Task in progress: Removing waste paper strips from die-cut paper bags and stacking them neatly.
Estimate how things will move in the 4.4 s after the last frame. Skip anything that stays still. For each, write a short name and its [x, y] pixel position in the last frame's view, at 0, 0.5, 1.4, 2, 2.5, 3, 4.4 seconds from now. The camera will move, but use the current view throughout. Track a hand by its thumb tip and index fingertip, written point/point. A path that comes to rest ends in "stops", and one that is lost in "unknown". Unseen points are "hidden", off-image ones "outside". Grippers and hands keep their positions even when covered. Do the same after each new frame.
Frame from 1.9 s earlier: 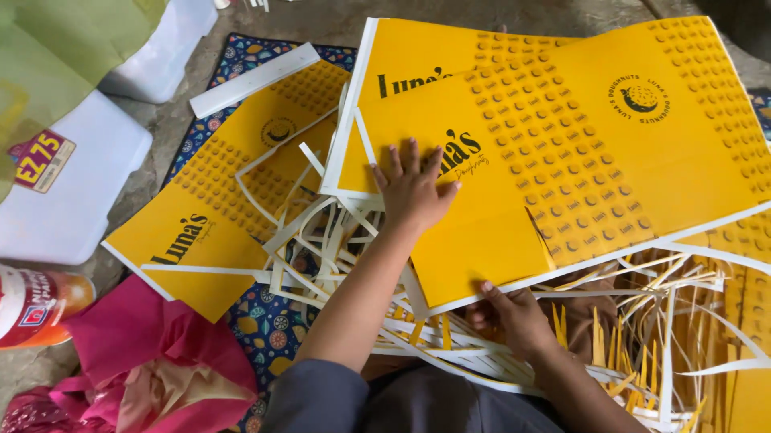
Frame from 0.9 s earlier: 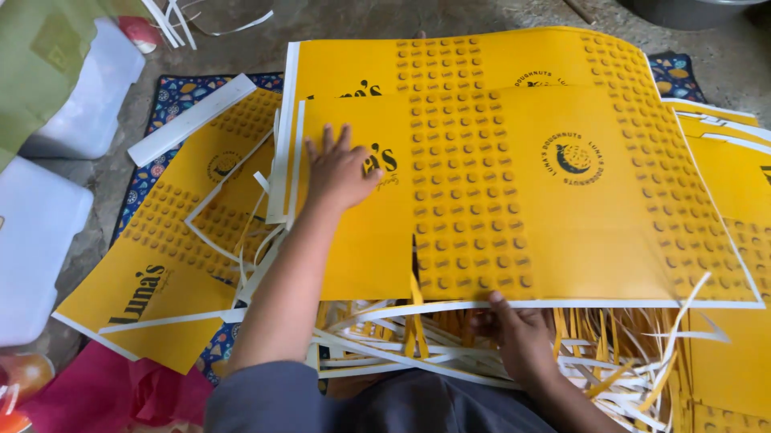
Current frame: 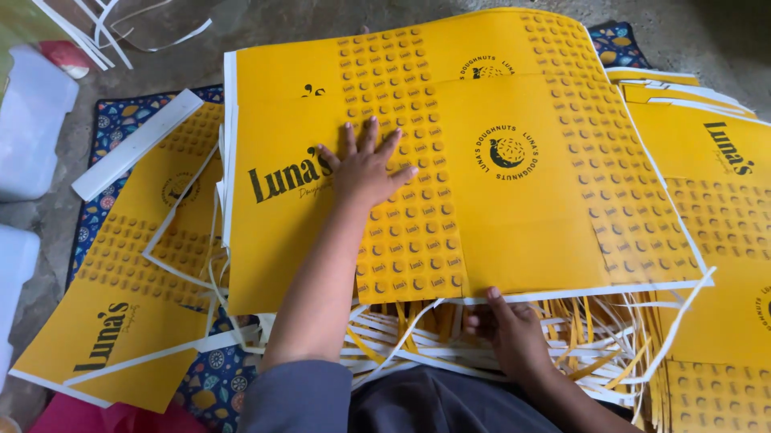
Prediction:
yellow die-cut paper bag sheet: [448, 190] [411, 187] [380, 195] [383, 184] [393, 185] stops
white waste paper strip: [500, 297] [534, 304] [523, 287] [603, 340] [570, 365] [556, 363] [554, 358]
left hand: [417, 164]/[397, 127] [378, 166]/[360, 129] [481, 178]/[462, 133] [491, 192]/[479, 146] [494, 212]/[491, 161] [494, 217]/[494, 165] [494, 223]/[496, 170]
right hand: [492, 290]/[479, 311] [561, 300]/[521, 295] [665, 274]/[643, 274] [640, 305]/[628, 307] [619, 266]/[603, 264] [627, 255]/[605, 258] [653, 201]/[637, 208]

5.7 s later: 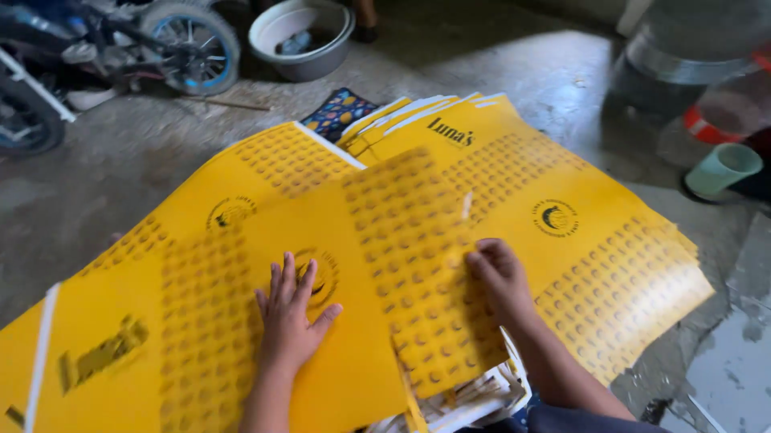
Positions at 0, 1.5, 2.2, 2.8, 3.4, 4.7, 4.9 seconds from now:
yellow die-cut paper bag sheet: [259, 313] [173, 424] stops
yellow die-cut paper bag sheet: [199, 210] [227, 260] [201, 274] [250, 311] [268, 291] [255, 264] [257, 265]
white waste paper strip: hidden [283, 335] outside outside outside outside outside
left hand: [337, 307]/[313, 262] [245, 387]/[221, 357] [164, 374]/[173, 378] outside/[265, 412] outside outside outside
right hand: [471, 256]/[475, 251] [561, 271]/[590, 251] [461, 275]/[467, 251] [392, 304]/[394, 283] [255, 348]/[233, 323] [184, 345]/[182, 308] [180, 346]/[184, 305]

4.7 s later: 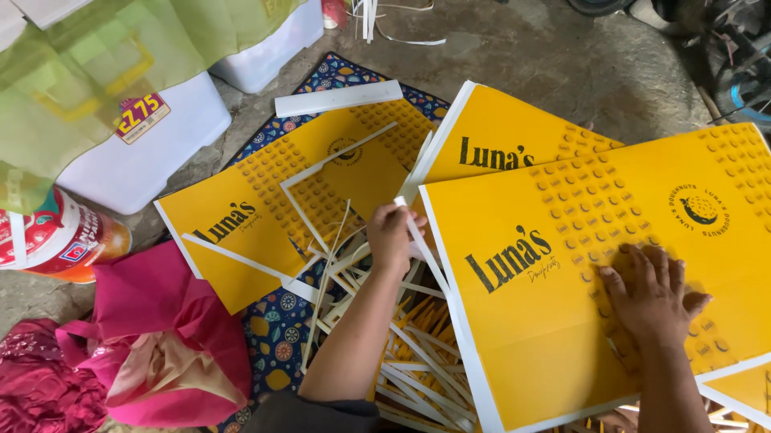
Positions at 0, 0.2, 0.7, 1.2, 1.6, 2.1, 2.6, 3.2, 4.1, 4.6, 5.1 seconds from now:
yellow die-cut paper bag sheet: [638, 271] [637, 272] [633, 271] [653, 266] [658, 270] [667, 270] [661, 271] [680, 287] [683, 319] [690, 350] [674, 351]
white waste paper strip: [458, 313] [457, 311] [458, 325] [460, 316] [463, 326] [454, 339] [465, 342] [451, 342] [563, 395] outside outside
left hand: [405, 208]/[406, 206] [416, 220]/[400, 204] [448, 294]/[428, 266] [460, 303]/[424, 271] [465, 319]/[448, 293] [446, 315]/[431, 292] [482, 372]/[444, 318] [467, 371]/[440, 312] [640, 330]/[646, 291] [674, 342]/[667, 290] [666, 339]/[663, 289]
right hand: [606, 266]/[625, 244] [605, 264]/[627, 244] [606, 265]/[629, 242] [611, 260]/[640, 245] [615, 260]/[638, 243] [624, 257]/[650, 249] [629, 259]/[660, 249] [634, 271]/[668, 261] outside outside outside

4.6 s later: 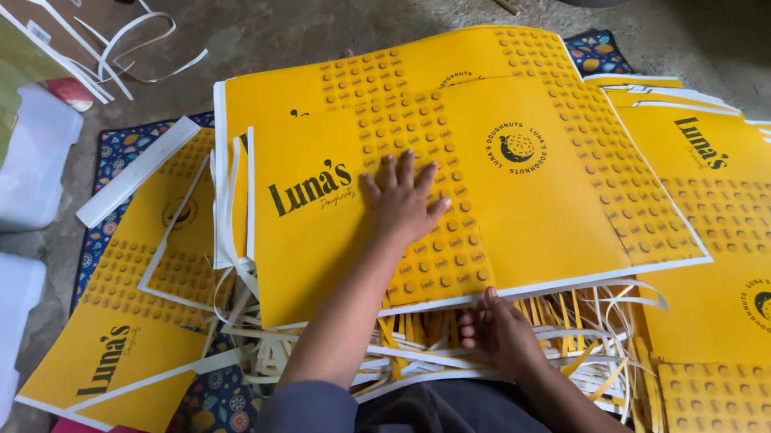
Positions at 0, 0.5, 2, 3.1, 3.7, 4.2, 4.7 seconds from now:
yellow die-cut paper bag sheet: [467, 192] [462, 200] [398, 221] [388, 209] stops
white waste paper strip: [482, 297] [470, 300] [526, 359] [572, 404] [570, 385] [579, 354] [586, 357]
left hand: [450, 195]/[432, 158] [447, 197]/[431, 159] [471, 197]/[450, 158] [505, 216]/[497, 170] [496, 217]/[492, 174] stops
right hand: [492, 290]/[478, 310] [484, 295]/[472, 305] [539, 355]/[524, 370] [614, 390]/[605, 409] [583, 309]/[581, 332] [593, 305]/[581, 330] [607, 248]/[590, 255]

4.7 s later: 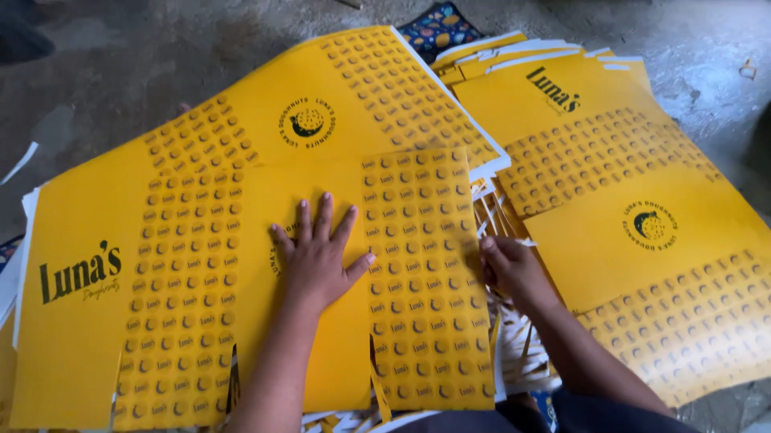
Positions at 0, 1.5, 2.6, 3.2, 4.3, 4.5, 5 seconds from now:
yellow die-cut paper bag sheet: [241, 295] [244, 273] [627, 133] [690, 208] hidden hidden [285, 346]
yellow die-cut paper bag sheet: [259, 126] [259, 126] [259, 126] [259, 126] [272, 204] [257, 198] [254, 196]
white waste paper strip: [498, 361] [468, 368] hidden hidden hidden hidden hidden
left hand: [369, 255]/[352, 209] [367, 227]/[347, 186] [460, 300]/[452, 244] [450, 297]/[452, 251] [245, 334]/[203, 314] [234, 342]/[202, 318] [208, 349]/[193, 310]
right hand: [485, 242]/[477, 251] [469, 243]/[474, 231] [684, 327]/[689, 329] [652, 379]/[655, 380] unknown

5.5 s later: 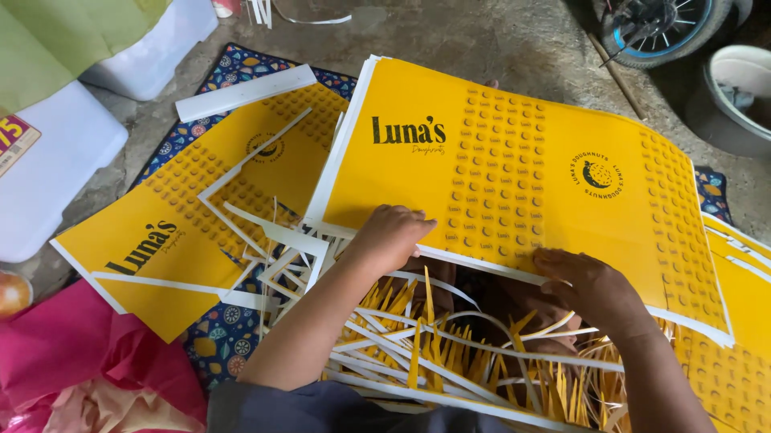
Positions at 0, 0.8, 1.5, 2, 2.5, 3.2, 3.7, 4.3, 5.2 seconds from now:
yellow die-cut paper bag sheet: [545, 192] [548, 185] [536, 234] stops
white waste paper strip: [342, 138] [339, 117] [336, 255] [345, 261] [356, 275] [361, 279] [349, 268] [343, 265] [341, 263]
left hand: [413, 251]/[432, 227] [437, 221]/[443, 212] [421, 280]/[433, 263] [325, 176]/[316, 167] [320, 191]/[315, 188] [311, 184]/[314, 198] [287, 198]/[268, 186] [325, 256]/[328, 266] [332, 293]/[342, 309]
right hand: [547, 286]/[537, 258] [562, 263]/[554, 252] [608, 332]/[608, 316] [523, 263]/[521, 242] [485, 259]/[482, 218] [478, 256]/[474, 217] [471, 253]/[470, 214] stops

